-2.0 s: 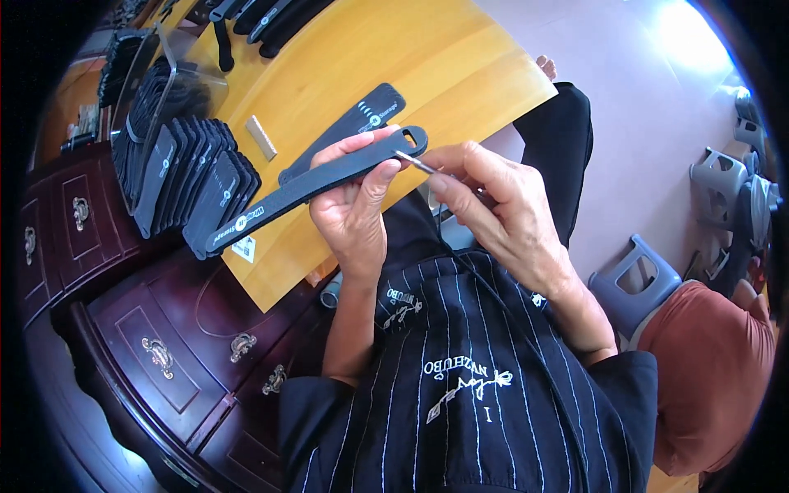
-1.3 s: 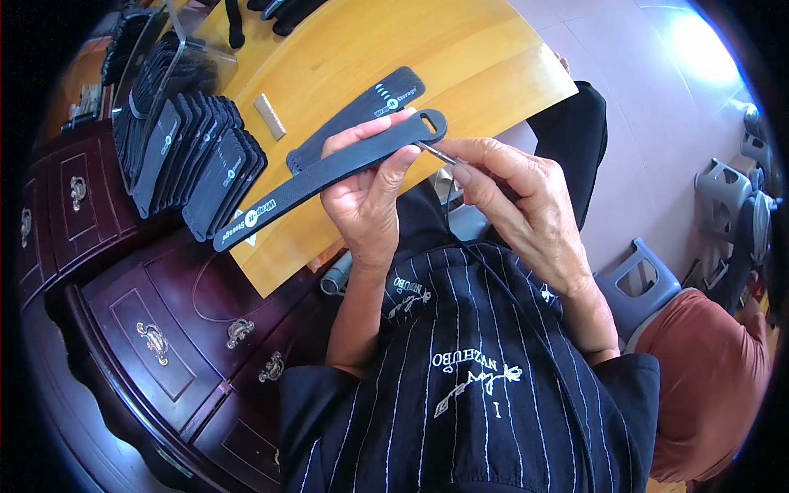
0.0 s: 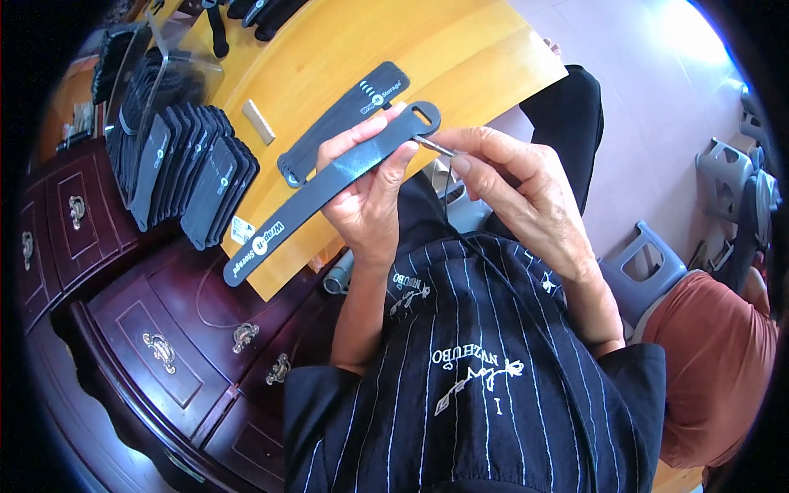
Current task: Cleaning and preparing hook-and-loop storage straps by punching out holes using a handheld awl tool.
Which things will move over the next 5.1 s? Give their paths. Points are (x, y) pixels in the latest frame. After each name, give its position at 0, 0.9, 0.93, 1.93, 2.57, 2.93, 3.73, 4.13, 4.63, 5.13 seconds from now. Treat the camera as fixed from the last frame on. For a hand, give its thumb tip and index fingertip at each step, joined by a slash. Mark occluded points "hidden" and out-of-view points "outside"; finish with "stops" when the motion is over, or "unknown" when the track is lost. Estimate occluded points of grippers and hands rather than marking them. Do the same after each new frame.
stack of black hook-and-loop straps: (327, 186) (364, 220) (366, 220) (392, 228) (311, 180) (321, 137) (273, 118) (300, 128) (316, 56) (361, 45)
small metal awl tool: (444, 152) (402, 133) (403, 131) (441, 118) (448, 148) (437, 137) (395, 144) (388, 118) (435, 96) (457, 121)
single black hook-and-loop strap: hidden hidden hidden hidden hidden hidden hidden hidden (375, 110) (392, 113)
left hand: (409, 146)/(371, 123) (388, 128)/(354, 132) (388, 126)/(354, 130) (430, 143)/(401, 136) (446, 155)/(415, 118) (431, 139)/(409, 113) (386, 140)/(396, 123) (420, 180)/(437, 204) (375, 146)/(391, 126) (366, 120)/(415, 136)
right hand: (462, 163)/(442, 144) (416, 145)/(406, 134) (418, 147)/(404, 141) (444, 121)/(448, 102) (471, 166)/(453, 134) (458, 153)/(451, 135) (414, 157)/(412, 133) (408, 125)/(403, 103) (446, 106)/(442, 89) (411, 158)/(403, 74)

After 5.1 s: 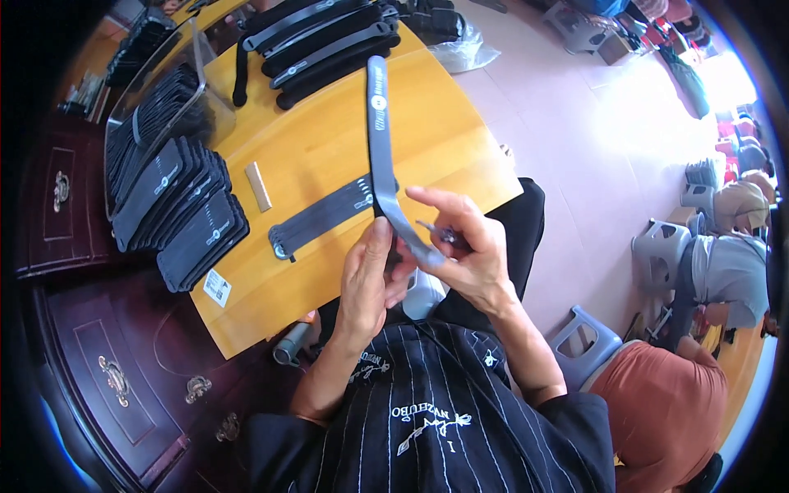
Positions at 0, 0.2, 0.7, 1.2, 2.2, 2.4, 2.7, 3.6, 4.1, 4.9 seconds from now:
stack of black hook-and-loop straps: (381, 154) (392, 188) (319, 216) (297, 196) (257, 245) (281, 249) (302, 262) (312, 283) (315, 270) (326, 324)
small metal awl tool: (444, 234) (422, 182) (515, 54) (372, 85) (386, 176) (376, 251) (389, 259) stops
single black hook-and-loop strap: (397, 219) (397, 170) (400, 104) (402, 65) (375, 89) stops
left hand: (374, 220)/(404, 238) (388, 241)/(405, 277) (320, 278)/(344, 302) (292, 260)/(347, 262) (309, 244)/(314, 210) (335, 239)/(325, 207) (357, 252)/(346, 219) (368, 258)/(353, 228) (368, 255)/(353, 226) (371, 263)/(344, 245)
right hand: (404, 257)/(412, 191) (399, 195)/(406, 186) (507, 57)/(519, 56) (382, 89)/(387, 82) (396, 186)/(400, 181) (389, 263)/(385, 249) (403, 270)/(391, 253) (411, 272)/(401, 252) (415, 273)/(404, 250) (408, 273)/(396, 255)

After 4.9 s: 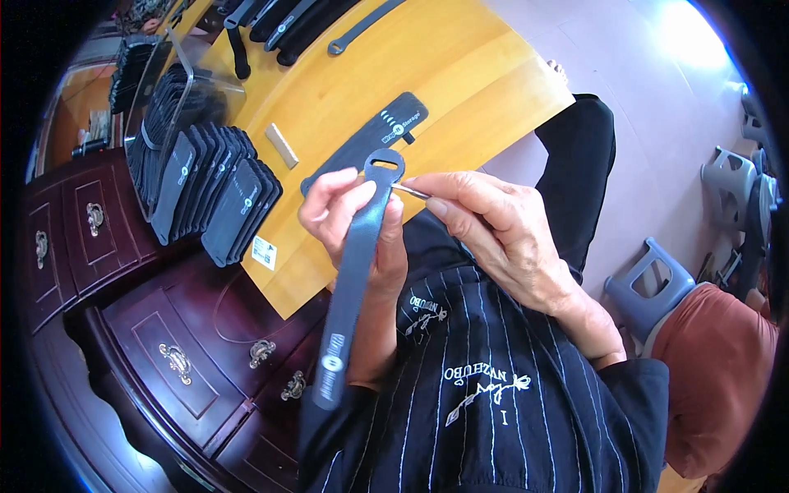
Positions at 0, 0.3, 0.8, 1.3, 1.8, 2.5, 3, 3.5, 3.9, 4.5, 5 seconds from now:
stack of black hook-and-loop straps: (353, 277) (361, 271) (395, 257) (390, 263) (427, 263) (337, 143) (345, 163) (364, 138) (391, 141) (369, 159) (295, 147)
small metal awl tool: (422, 195) (428, 186) (434, 161) (448, 169) (454, 153) (469, 158) (481, 180) (516, 171) (478, 144) outside (407, 17)
left hand: (398, 201)/(361, 186) (407, 192)/(386, 183) (432, 182)/(424, 172) (431, 188)/(411, 170) (443, 190)/(440, 181) (425, 163)/(422, 147) (464, 185)/(466, 186) (421, 180)/(444, 187) (444, 209)/(455, 224) (420, 262)/(427, 270) (376, 221)/(355, 224)
right hand: (440, 208)/(423, 187) (443, 202)/(428, 182) (447, 186)/(436, 156) (462, 179)/(450, 163) (470, 164)/(460, 143) (494, 178)/(475, 151) (503, 194)/(486, 164) (478, 207)/(472, 155) (448, 152)/(455, 152) outside (405, 23)/(423, 16)

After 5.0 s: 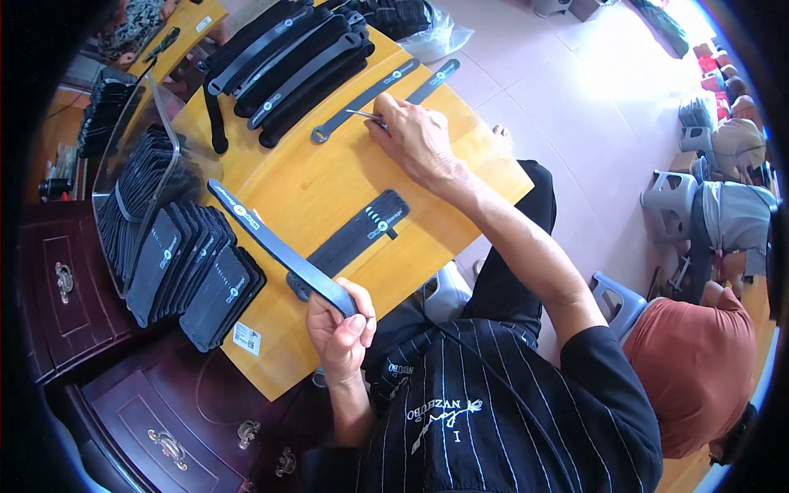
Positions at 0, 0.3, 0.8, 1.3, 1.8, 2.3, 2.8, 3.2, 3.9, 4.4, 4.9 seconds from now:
stack of black hook-and-loop straps: (284, 253) (276, 256) (273, 296) (319, 288) (343, 283) (338, 289) (332, 282) (329, 279) (369, 330) (405, 346) (413, 344)
small metal awl tool: (371, 117) (345, 131) (344, 228) (404, 284) (445, 322) (438, 282) (431, 277) (427, 273) (433, 269) (423, 264) (423, 265)
single black hook-and-loop strap: (413, 101) (388, 111) (374, 129) stops
left hand: (359, 316)/(340, 317) (338, 317)/(335, 297) (306, 306)/(304, 275) (364, 291)/(351, 258) (370, 284)/(377, 257) (390, 276)/(381, 250) (383, 270)/(379, 245) (383, 267)/(377, 244) (410, 277)/(394, 269) (411, 292)/(409, 284) (417, 289)/(415, 282)
right hand: (369, 123)/(386, 116) (342, 139)/(359, 128) (320, 277)/(318, 286) outside (459, 339)/(453, 324) (450, 293)/(443, 278) (442, 284)/(434, 270) (442, 282)/(433, 271) (445, 278)/(435, 266) (440, 271)/(433, 260) (433, 273)/(428, 261)

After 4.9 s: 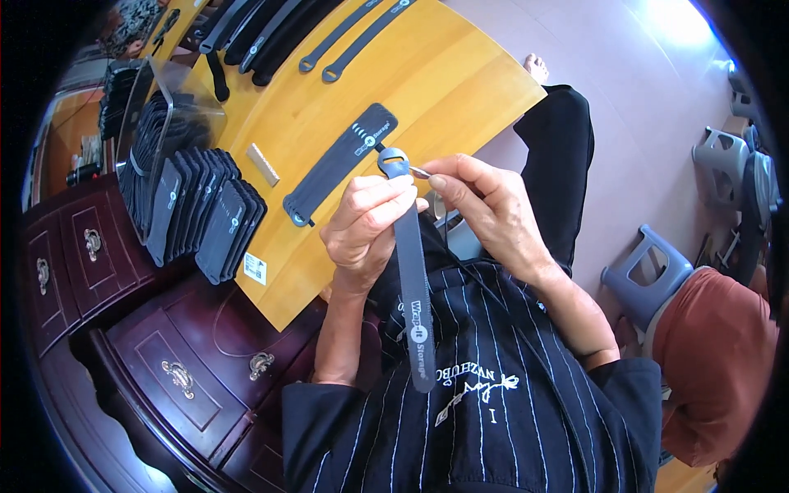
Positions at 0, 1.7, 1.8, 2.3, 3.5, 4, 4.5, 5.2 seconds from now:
stack of black hook-and-loop straps: (412, 271) (333, 164) (328, 163) (354, 160) (278, 197) (278, 223) (288, 205) (321, 239)
small metal awl tool: (427, 175) (428, 157) (423, 168) (449, 148) (382, 64) (367, 70) (386, 203) (408, 196)
single black hook-and-loop strap: hidden hidden hidden (425, 202) (424, 37) (408, 45) (400, 48) (400, 48)
left hand: (421, 205)/(413, 194) (426, 201)/(433, 215) (408, 207)/(421, 227) (434, 244)/(418, 269) (335, 260)/(337, 233) (321, 233)/(307, 193) (339, 193)/(324, 168) (370, 189)/(370, 176)
right hand: (438, 184)/(433, 171) (447, 171)/(434, 147) (441, 174)/(433, 157) (414, 175)/(424, 173) (380, 68)/(395, 61) (354, 93)/(382, 75) (394, 213)/(395, 194) (419, 206)/(414, 190)

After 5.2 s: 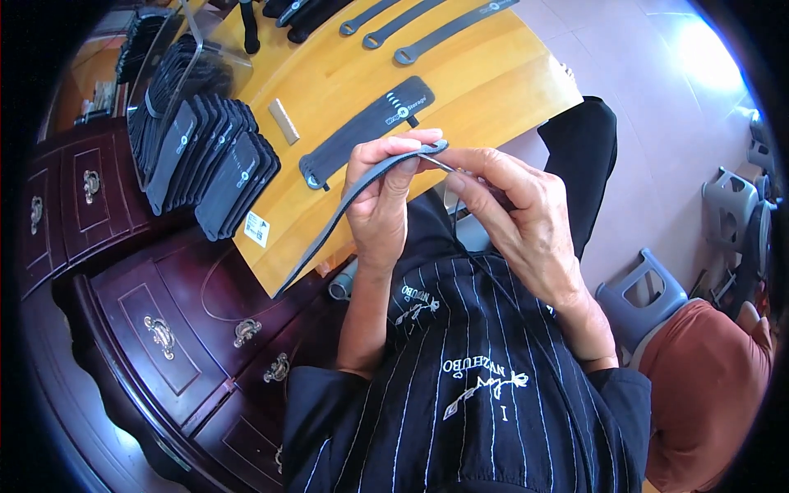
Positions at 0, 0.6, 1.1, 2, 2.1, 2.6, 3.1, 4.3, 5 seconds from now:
stack of black hook-and-loop straps: (345, 201) (341, 203) (393, 240) (416, 251) (414, 248) (432, 247) (408, 245) (350, 158) (368, 133)
small metal awl tool: (449, 169) (446, 159) (450, 161) (439, 168) (447, 172) (456, 176) (475, 170) (487, 173) (476, 186)
left hand: (408, 156)/(409, 143) (407, 154)/(411, 142) (423, 163)/(419, 153) (410, 198)/(423, 180) (415, 201)/(428, 183) (423, 200)/(441, 182) (442, 191)/(442, 185) (473, 176)/(469, 185) (433, 185)/(445, 196)
right hand: (460, 181)/(456, 164) (462, 169)/(452, 153) (466, 170)/(459, 156) (458, 177)/(451, 161) (463, 181)/(453, 174) (473, 183)/(452, 188) (487, 187)/(470, 148) (499, 185)/(492, 165) (472, 193)/(468, 175)

